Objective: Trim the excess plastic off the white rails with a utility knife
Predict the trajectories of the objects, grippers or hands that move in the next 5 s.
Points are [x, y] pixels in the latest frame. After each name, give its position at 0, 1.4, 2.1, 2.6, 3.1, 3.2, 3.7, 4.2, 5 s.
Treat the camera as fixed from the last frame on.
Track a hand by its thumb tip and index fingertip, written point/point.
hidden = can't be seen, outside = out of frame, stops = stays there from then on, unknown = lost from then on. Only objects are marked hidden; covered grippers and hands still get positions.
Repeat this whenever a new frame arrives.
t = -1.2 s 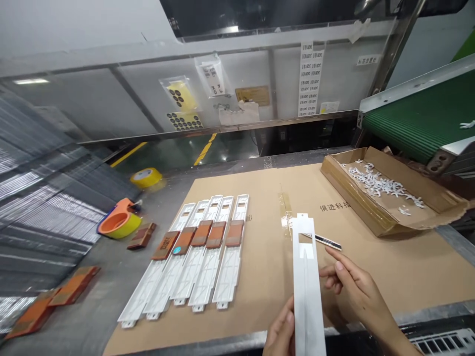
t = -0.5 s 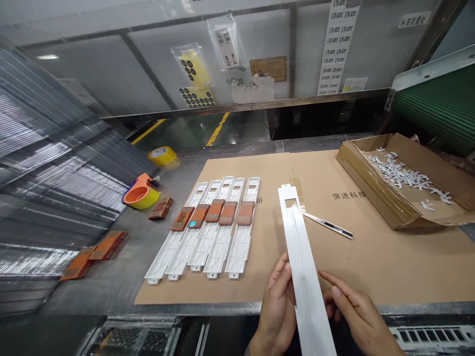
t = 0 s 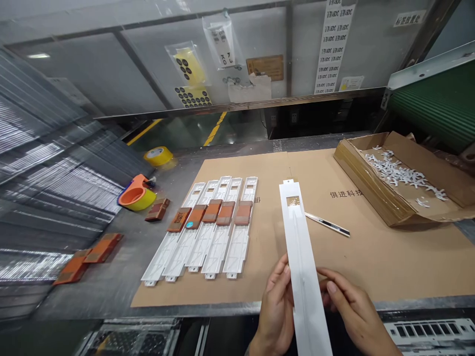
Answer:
white plastic rail: [305, 277] [314, 286] [316, 288] [317, 288] [317, 290] [317, 290] [317, 289] [317, 290] [311, 284]
left hand: [291, 265]/[289, 253] [302, 274]/[302, 262] [305, 277]/[303, 261] [305, 277]/[306, 262] [306, 281]/[308, 267] [306, 281]/[309, 268] [305, 280]/[308, 267] [305, 281]/[306, 267] [293, 275]/[289, 264]
right hand: [327, 281]/[314, 271] [327, 274]/[316, 250] [324, 273]/[314, 258] [330, 265]/[318, 261] [331, 269]/[317, 265] [331, 270]/[319, 264] [332, 274]/[321, 263] [329, 271]/[317, 259] [348, 278]/[328, 274]

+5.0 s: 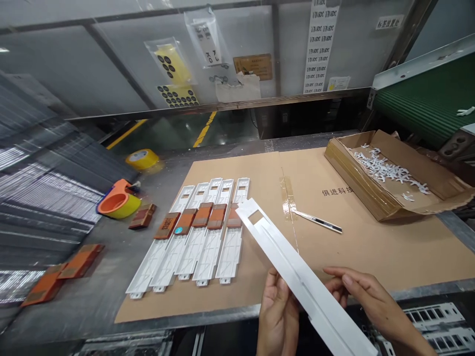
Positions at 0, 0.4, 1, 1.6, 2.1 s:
white plastic rail: [304, 284] [304, 283] [302, 282] [309, 282] [316, 281]
left hand: [286, 276]/[283, 265] [286, 277]/[283, 266] [285, 275]/[280, 260] [297, 280]/[293, 267] [301, 275]/[299, 266]
right hand: [340, 274]/[321, 272] [342, 285]/[323, 283] [343, 292]/[322, 287] [324, 285]/[318, 288] [338, 277]/[326, 287]

